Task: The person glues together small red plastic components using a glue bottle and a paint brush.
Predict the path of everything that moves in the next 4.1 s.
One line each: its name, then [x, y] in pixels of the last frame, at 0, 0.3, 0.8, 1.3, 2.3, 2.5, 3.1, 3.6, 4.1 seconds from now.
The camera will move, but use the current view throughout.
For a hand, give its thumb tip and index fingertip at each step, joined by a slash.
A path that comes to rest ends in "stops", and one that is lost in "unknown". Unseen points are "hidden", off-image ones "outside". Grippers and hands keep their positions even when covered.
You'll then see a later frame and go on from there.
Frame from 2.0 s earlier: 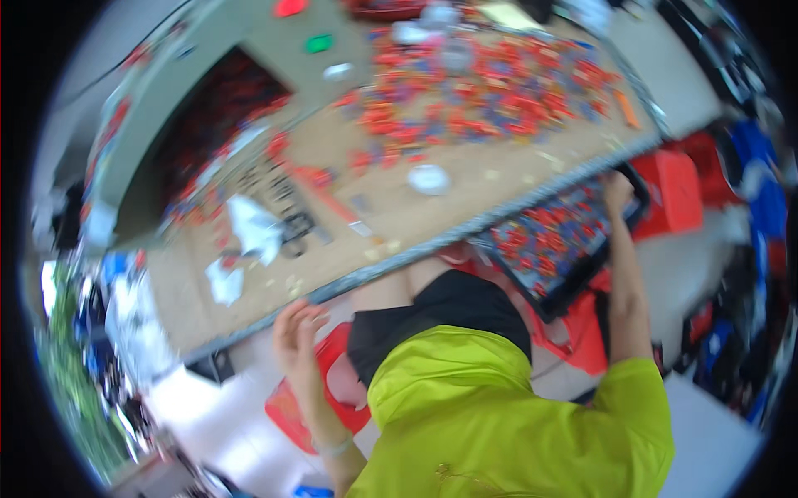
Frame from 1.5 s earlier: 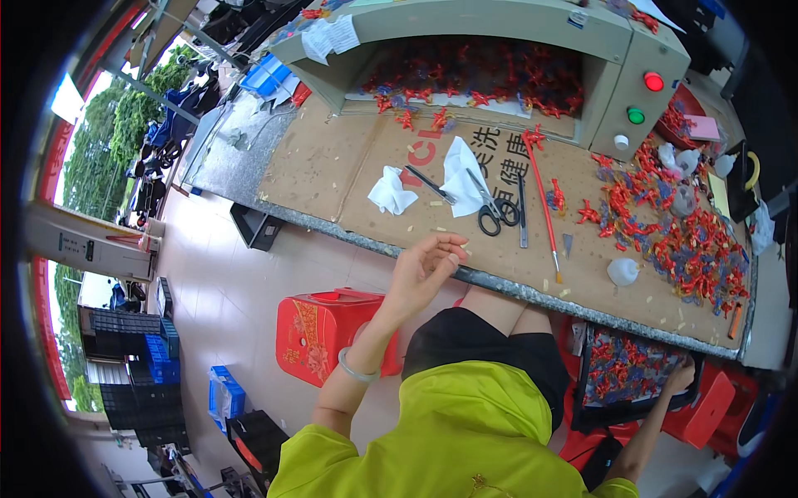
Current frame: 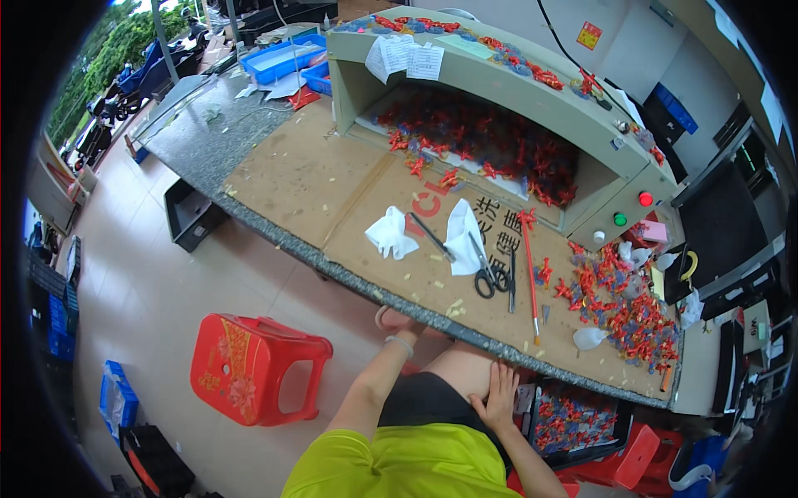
left hand: [445, 296]/[447, 284] [447, 301]/[450, 290] [461, 311]/[461, 303] [461, 323]/[459, 317] [432, 338]/[426, 335] [389, 358]/[379, 359] [424, 164]/[426, 144] [416, 122]/[419, 110] [486, 117]/[481, 95]

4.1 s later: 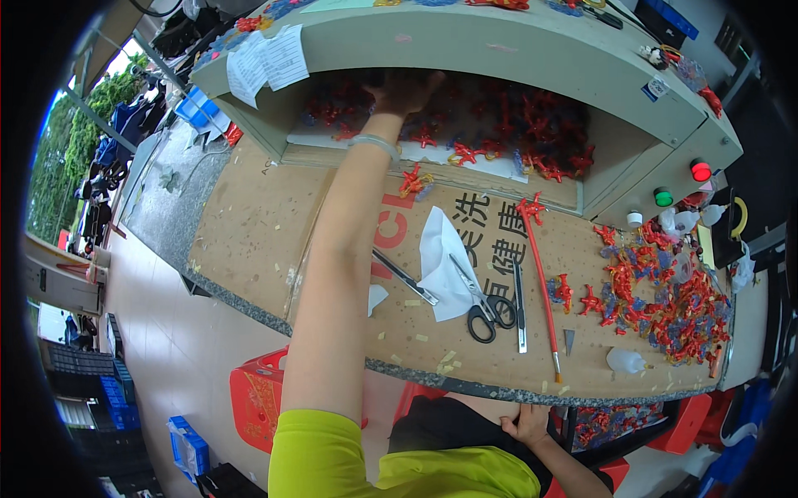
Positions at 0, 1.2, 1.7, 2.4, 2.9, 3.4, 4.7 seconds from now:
red horse figurine on blue base: hidden hidden hidden [426, 242] [503, 450] [501, 446] [512, 455]
left hand: [445, 75]/[430, 48] [367, 75]/[367, 77] [393, 70]/[383, 52] [403, 258]/[403, 245] [484, 457]/[488, 442] [493, 450]/[496, 426] [499, 465]/[506, 443]
right hand: [499, 418]/[519, 387] [492, 419]/[514, 389] [491, 419]/[510, 389] [502, 445]/[500, 440] [522, 443]/[515, 434] [519, 453]/[517, 443] [531, 440]/[527, 435]

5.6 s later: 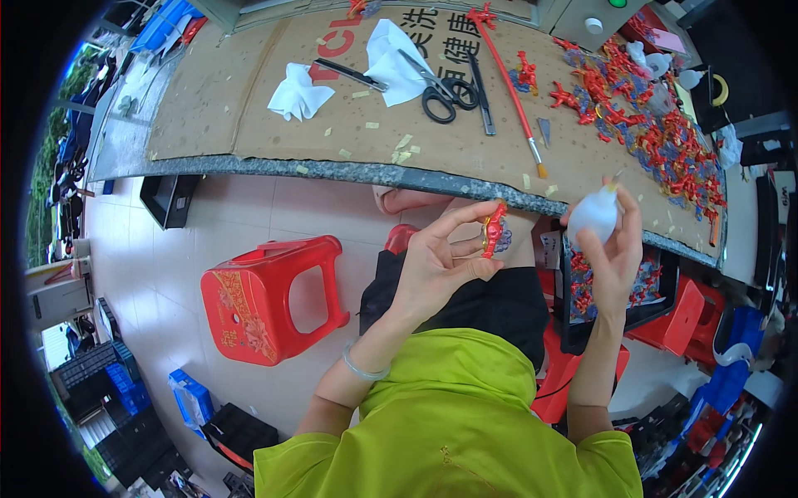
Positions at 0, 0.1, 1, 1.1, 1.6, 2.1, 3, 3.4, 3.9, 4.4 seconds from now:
red horse figurine on blue base: [495, 233] [489, 231] [482, 231] [482, 231] [479, 232] [479, 233] [481, 236] [478, 235] [476, 235] [477, 253]
white plastic glue bottle: [592, 218] [576, 255] [561, 277] [559, 278] [556, 280] [556, 281] [556, 281] [555, 282] [596, 250] [613, 162]
left hand: [495, 266]/[492, 204] [492, 265]/[487, 204] [487, 267]/[480, 207] [486, 266]/[480, 207] [485, 268]/[477, 208] [484, 268]/[476, 209] [486, 271]/[482, 214] [485, 273]/[481, 212] [477, 264]/[474, 211] [444, 234]/[463, 238]
right hand: [579, 230]/[598, 188] [561, 273]/[580, 231] [542, 291]/[563, 260] [542, 291]/[561, 259] [535, 292]/[559, 261] [536, 292]/[559, 263] [538, 291]/[557, 263] [536, 292]/[557, 264] [595, 268]/[600, 229] [616, 168]/[643, 154]

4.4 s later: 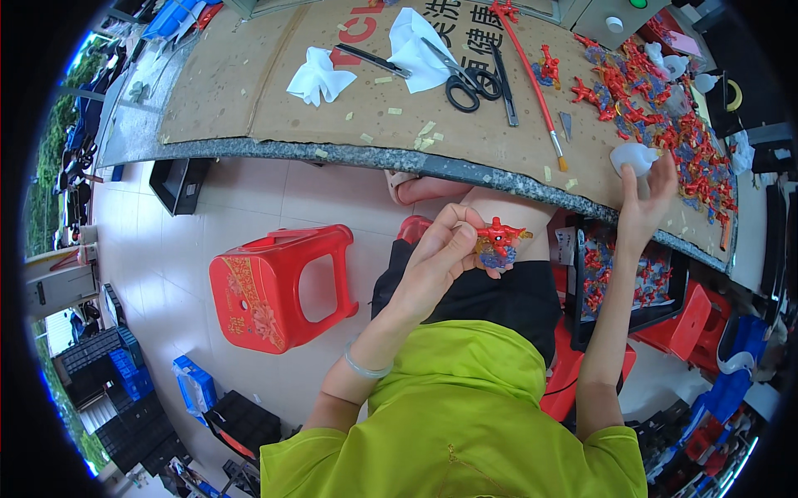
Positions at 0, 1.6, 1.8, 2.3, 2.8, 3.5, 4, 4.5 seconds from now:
red horse figurine on blue base: [499, 243] [526, 268] [528, 269] [531, 273] [529, 273] [523, 268] [544, 257] [601, 274]
left hand: [467, 222]/[485, 227] [504, 256]/[501, 259] [505, 258]/[501, 261] [506, 265]/[502, 269] unknown
right hand: [635, 166]/[661, 154] [526, 274]/[528, 256] [525, 276]/[527, 258] [525, 279]/[528, 262] [525, 282]/[526, 262] [520, 278]/[520, 259] [543, 277]/[546, 263] [611, 309]/[614, 296]

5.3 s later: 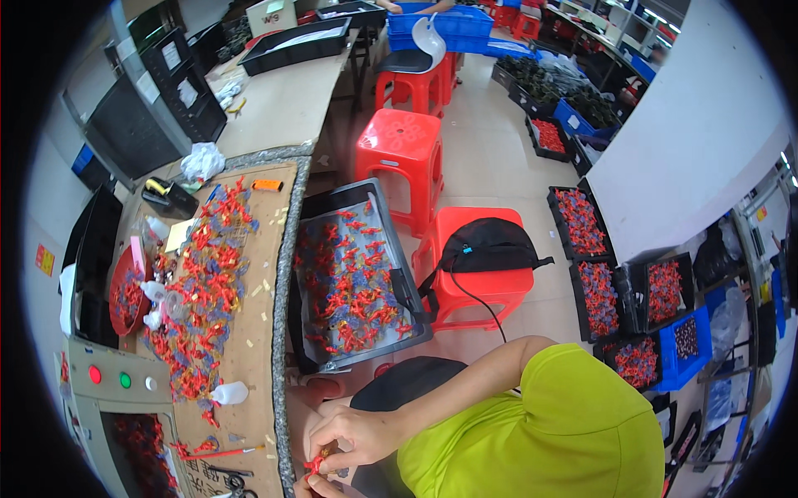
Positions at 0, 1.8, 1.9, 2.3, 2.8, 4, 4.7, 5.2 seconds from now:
red horse figurine on blue base: [317, 462] [321, 468] [321, 468] [309, 452] hidden [323, 480] [350, 464] [333, 480]
left hand: [312, 472]/[318, 471] [315, 477]/[325, 479] [315, 478]/[325, 479] [304, 463]/[306, 459] [304, 459]/[303, 452] [311, 491]/[320, 486] [348, 477]/[354, 479] [333, 491]/[338, 491]
right hand: [326, 469]/[321, 462] [330, 474]/[325, 469] [330, 474]/[325, 469] [323, 459]/[317, 452] [334, 467]/[320, 453] [335, 491]/[327, 484] [360, 463]/[346, 459] [339, 480]/[327, 477]

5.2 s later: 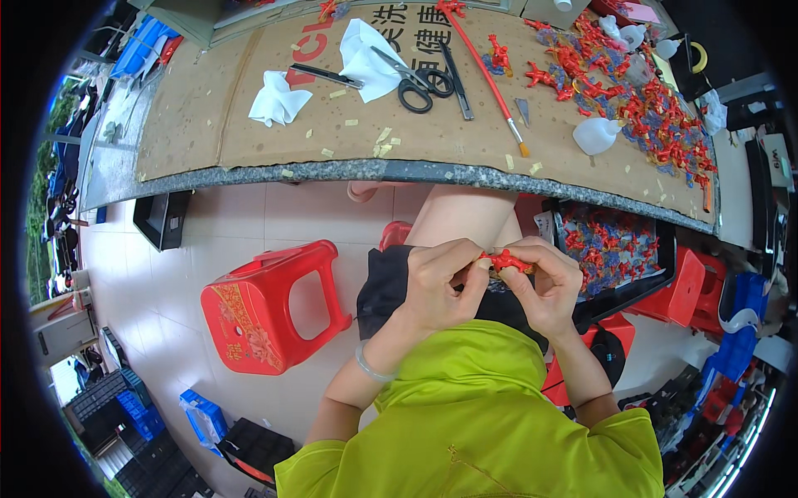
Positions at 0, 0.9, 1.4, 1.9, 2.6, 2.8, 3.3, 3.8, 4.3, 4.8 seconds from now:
red horse figurine on blue base: [505, 263] [507, 266] [514, 272] [509, 264] [501, 266] [506, 262] [479, 254] [473, 248] stops
left hand: [482, 258]/[479, 264] [484, 261]/[480, 266] [488, 267]/[487, 270] [485, 259]/[481, 265] [472, 238]/[466, 264] [455, 233]/[456, 265] [487, 265]/[487, 237] [473, 251]/[486, 246] [467, 247]/[487, 248] [464, 247]/[487, 250]
right hand: [502, 269]/[505, 252] [507, 273]/[507, 257] [508, 277]/[512, 257] [504, 273]/[503, 255] [514, 253]/[491, 257] [518, 247]/[494, 251] [489, 267]/[489, 238] [501, 251]/[501, 241] [501, 242]/[499, 240] [497, 247]/[496, 243]

